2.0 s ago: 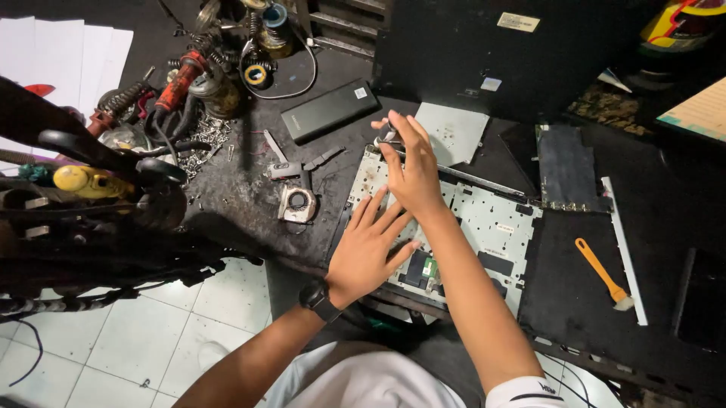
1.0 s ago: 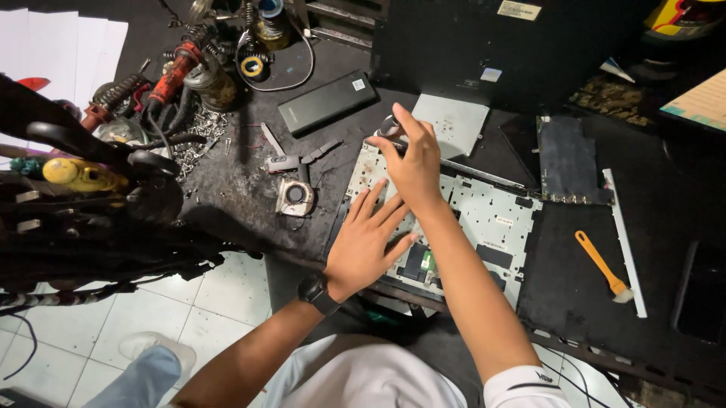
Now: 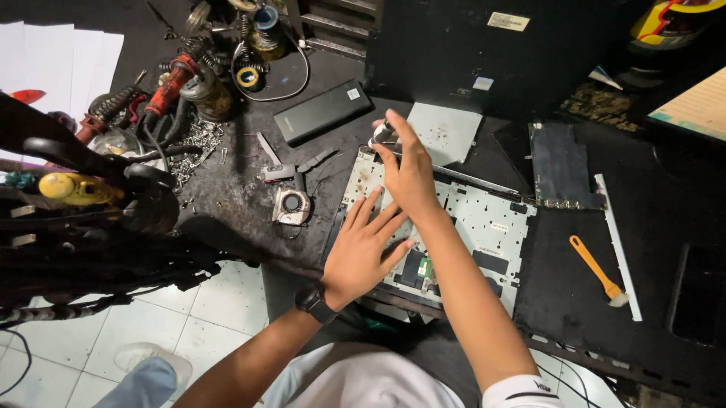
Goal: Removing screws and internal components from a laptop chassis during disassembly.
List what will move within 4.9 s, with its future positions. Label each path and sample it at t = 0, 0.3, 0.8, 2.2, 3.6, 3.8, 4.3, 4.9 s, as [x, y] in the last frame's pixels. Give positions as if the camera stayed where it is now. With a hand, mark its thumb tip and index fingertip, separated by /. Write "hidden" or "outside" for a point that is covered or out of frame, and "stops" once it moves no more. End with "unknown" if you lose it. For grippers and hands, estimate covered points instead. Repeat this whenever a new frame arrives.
right hand: [372, 144]/[390, 110] [368, 148]/[383, 115] [371, 143]/[389, 108] [373, 145]/[390, 110] [367, 149]/[375, 119] [373, 145]/[385, 114] [369, 147]/[381, 117] [367, 152]/[381, 119]

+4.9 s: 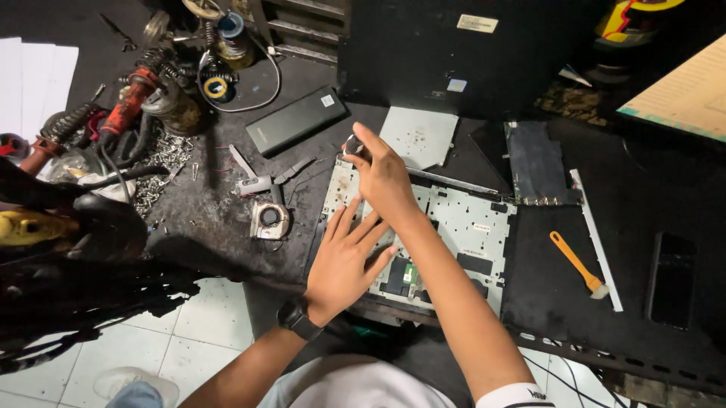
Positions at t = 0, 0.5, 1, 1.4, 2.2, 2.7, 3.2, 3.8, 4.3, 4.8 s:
black and white screwdriver: [353, 146] [367, 128] [533, 251] [525, 267] stops
long silver hinge cover strip: [597, 240] [597, 240] [597, 240] [597, 240] [627, 225] [528, 228] [441, 168] [406, 167] [413, 168] [413, 170]
left hand: [397, 246]/[393, 219] [398, 248]/[392, 222] [392, 251]/[393, 226] [392, 252]/[398, 222] [398, 265]/[404, 219] [446, 220]/[447, 183] [441, 222]/[447, 197] [354, 157]/[363, 149] [376, 156]/[372, 155] [377, 157]/[372, 157]
right hand: [344, 159]/[356, 126] [356, 145]/[373, 98] [531, 268]/[546, 246] [599, 263]/[612, 256] [622, 251]/[631, 255] [535, 247]/[539, 237] [466, 174]/[465, 168] [441, 174]/[438, 169] stops

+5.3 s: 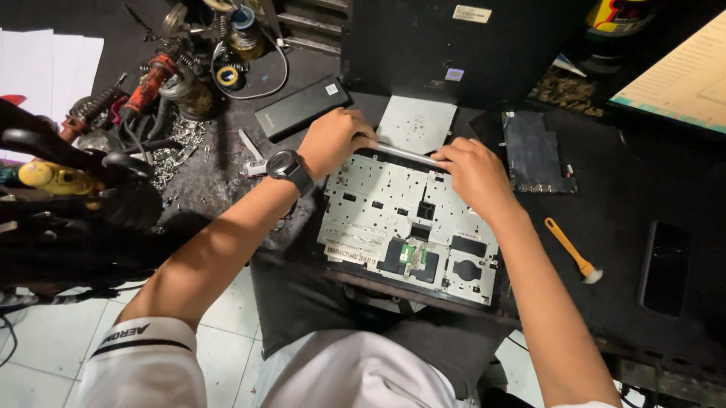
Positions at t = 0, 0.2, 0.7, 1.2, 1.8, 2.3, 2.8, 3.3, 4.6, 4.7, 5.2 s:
black and white screwdriver: [517, 250] [517, 250] [517, 250] [517, 250] [539, 219] [557, 186] [550, 181] [550, 176] [543, 183] [548, 180] [549, 181]
long silver hinge cover strip: [406, 154] [407, 154] [503, 131] [582, 206] [587, 215] stops
left hand: [378, 142]/[373, 140] [376, 140]/[371, 136] [352, 133]/[347, 132] [378, 144]/[383, 129] [408, 237]/[413, 207] stops
right hand: [443, 163]/[437, 162] [443, 165]/[436, 162] [528, 163]/[527, 146] [590, 231]/[604, 222] [535, 227]/[533, 230] [540, 189]/[601, 185] [531, 187]/[583, 177] [531, 181]/[583, 167] [513, 182]/[571, 174] [516, 179]/[582, 173] [526, 185]/[587, 172]

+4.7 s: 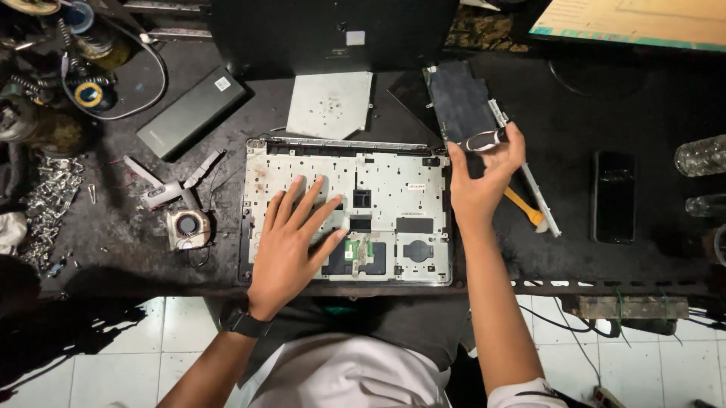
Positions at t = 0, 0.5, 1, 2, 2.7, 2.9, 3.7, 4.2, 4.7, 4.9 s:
black and white screwdriver: [479, 142] [480, 143] [481, 143] [489, 141] [478, 142] [479, 145] [473, 143] [502, 140] [491, 137] [502, 135]
left hand: [345, 233]/[342, 202] [346, 233]/[343, 202] [346, 234]/[342, 203] [345, 233]/[345, 204] [344, 230]/[345, 204] [345, 230]/[344, 204] [345, 229]/[344, 204] [357, 230]/[352, 202] [447, 164]/[439, 160] [426, 147]/[424, 147]
right hand: [451, 145]/[514, 126] [461, 149]/[518, 125] [466, 151]/[518, 126] [465, 144]/[531, 119] [455, 148]/[514, 125] [459, 150]/[516, 129] [455, 151]/[507, 129] [482, 142]/[552, 123] [475, 143]/[530, 115] [484, 140]/[538, 118]

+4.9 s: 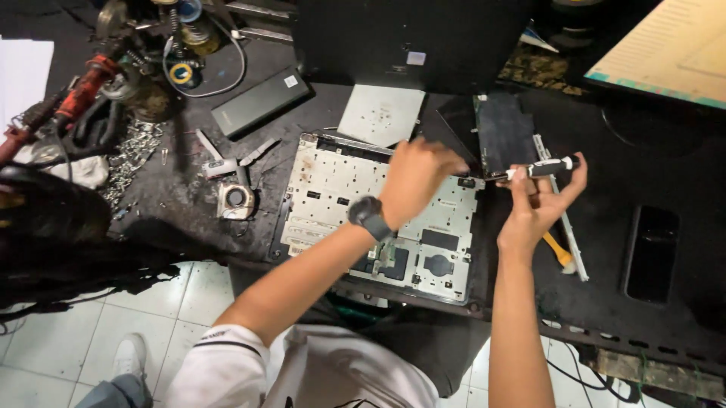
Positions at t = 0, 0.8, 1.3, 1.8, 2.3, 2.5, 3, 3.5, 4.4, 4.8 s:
black and white screwdriver: [540, 169] [538, 172] [377, 123] [320, 109] [310, 119] [307, 114] [309, 121] [310, 116] [314, 115] [347, 99]
left hand: [463, 167]/[461, 167] [372, 212]/[378, 176] [347, 225]/[346, 188] [345, 220]/[344, 194] unknown
right hand: [521, 171]/[579, 159] [527, 168]/[579, 161] [362, 129]/[411, 85] [303, 126]/[334, 83] [295, 134]/[313, 93] [302, 127]/[310, 89] [297, 133]/[313, 93] [301, 131]/[317, 90] [303, 129]/[320, 88] [333, 103]/[377, 64]

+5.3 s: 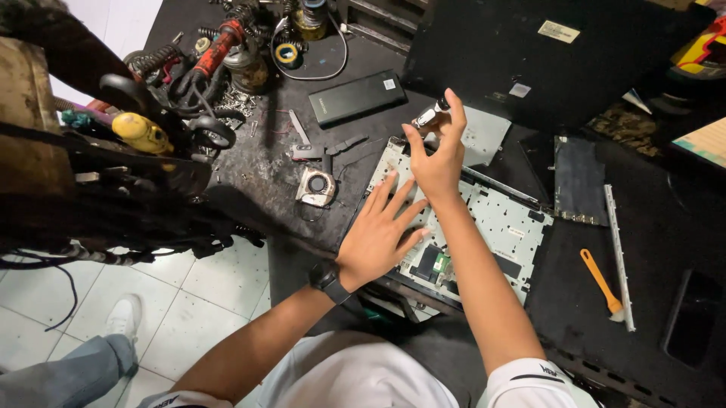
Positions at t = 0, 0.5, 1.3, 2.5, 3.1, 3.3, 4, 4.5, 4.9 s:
black and white screwdriver: [427, 117] [423, 119] [433, 116] [429, 116] [452, 108] [416, 112] [414, 115] [411, 113] [408, 111]
right hand: [409, 126]/[453, 93] [402, 128]/[446, 93] [417, 126]/[459, 90] [407, 127]/[450, 91] [434, 121]/[434, 104] [406, 143]/[391, 134] [398, 144]/[400, 139] stops

